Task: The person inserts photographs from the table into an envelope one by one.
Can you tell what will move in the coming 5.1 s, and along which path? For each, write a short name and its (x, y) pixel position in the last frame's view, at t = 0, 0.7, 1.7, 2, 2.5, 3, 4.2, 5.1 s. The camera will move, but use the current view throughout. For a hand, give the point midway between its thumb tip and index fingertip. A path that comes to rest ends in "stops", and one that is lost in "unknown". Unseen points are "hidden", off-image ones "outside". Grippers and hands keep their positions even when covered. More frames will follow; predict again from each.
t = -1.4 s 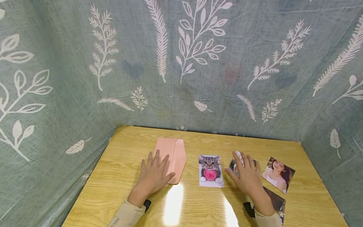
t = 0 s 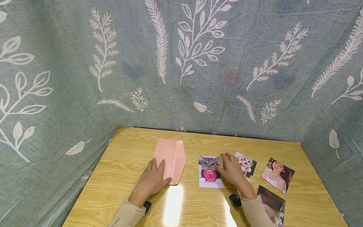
photo of tabby cat with red apple: (210, 172) (211, 172) (210, 173) (209, 171) (208, 169) (205, 165) (189, 160) (180, 161)
right hand: (215, 161) (213, 161) (216, 159) (216, 158) (216, 155) (213, 152) (197, 148) (186, 149)

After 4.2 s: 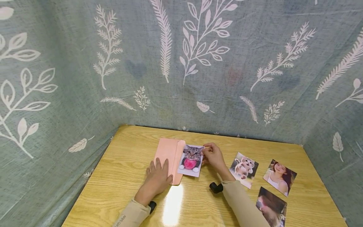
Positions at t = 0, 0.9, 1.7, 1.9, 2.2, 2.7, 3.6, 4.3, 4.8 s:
photo of tabby cat with red apple: (191, 160) (182, 161) (179, 161) (179, 161) (178, 161) stops
right hand: (199, 148) (188, 148) (182, 148) (181, 148) (180, 148) (179, 146) (181, 153) (179, 152) (177, 151)

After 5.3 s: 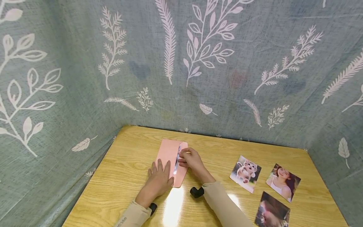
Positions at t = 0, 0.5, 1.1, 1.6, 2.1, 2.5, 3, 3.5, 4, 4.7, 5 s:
photo of white kitten: (246, 173) (246, 173) (246, 173) (246, 173) (246, 173) (246, 173) (246, 173) (246, 174) (245, 174) (242, 170) (238, 168)
right hand: (177, 153) (176, 153) (184, 150) (206, 151) (230, 154) (247, 158) (253, 167) (253, 172) (255, 168) (252, 159) (248, 157)

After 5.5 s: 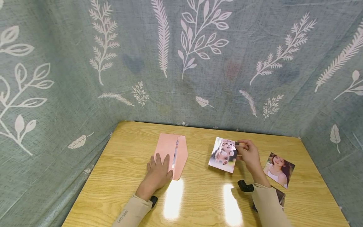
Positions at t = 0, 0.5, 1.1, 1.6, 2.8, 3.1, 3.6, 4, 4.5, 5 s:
photo of white kitten: (223, 154) (210, 151) (198, 149) (191, 150) (181, 153) stops
right hand: (233, 144) (220, 140) (206, 138) (199, 140) (186, 142) (184, 142) (181, 142) (182, 141) (185, 144) (185, 148)

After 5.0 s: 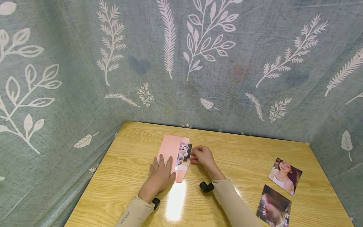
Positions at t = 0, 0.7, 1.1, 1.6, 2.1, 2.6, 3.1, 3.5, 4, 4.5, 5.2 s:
right hand: (188, 150) (187, 149) (186, 149) (185, 148) (183, 148) (180, 148) (179, 148) (178, 148) (182, 148) (199, 151) (237, 162)

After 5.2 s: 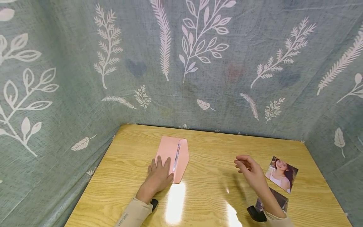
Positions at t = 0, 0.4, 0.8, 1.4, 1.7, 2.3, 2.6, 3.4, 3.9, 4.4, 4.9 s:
dark photo with pink figure: (276, 201) (276, 201) (276, 201) (276, 201) (271, 206) (270, 204) (270, 204) (267, 204) (254, 192) (230, 173) (215, 161)
right hand: (233, 161) (254, 171) (272, 187) (281, 202) (278, 203) (278, 202) (279, 200) (281, 196) (268, 186) (243, 166) (228, 154)

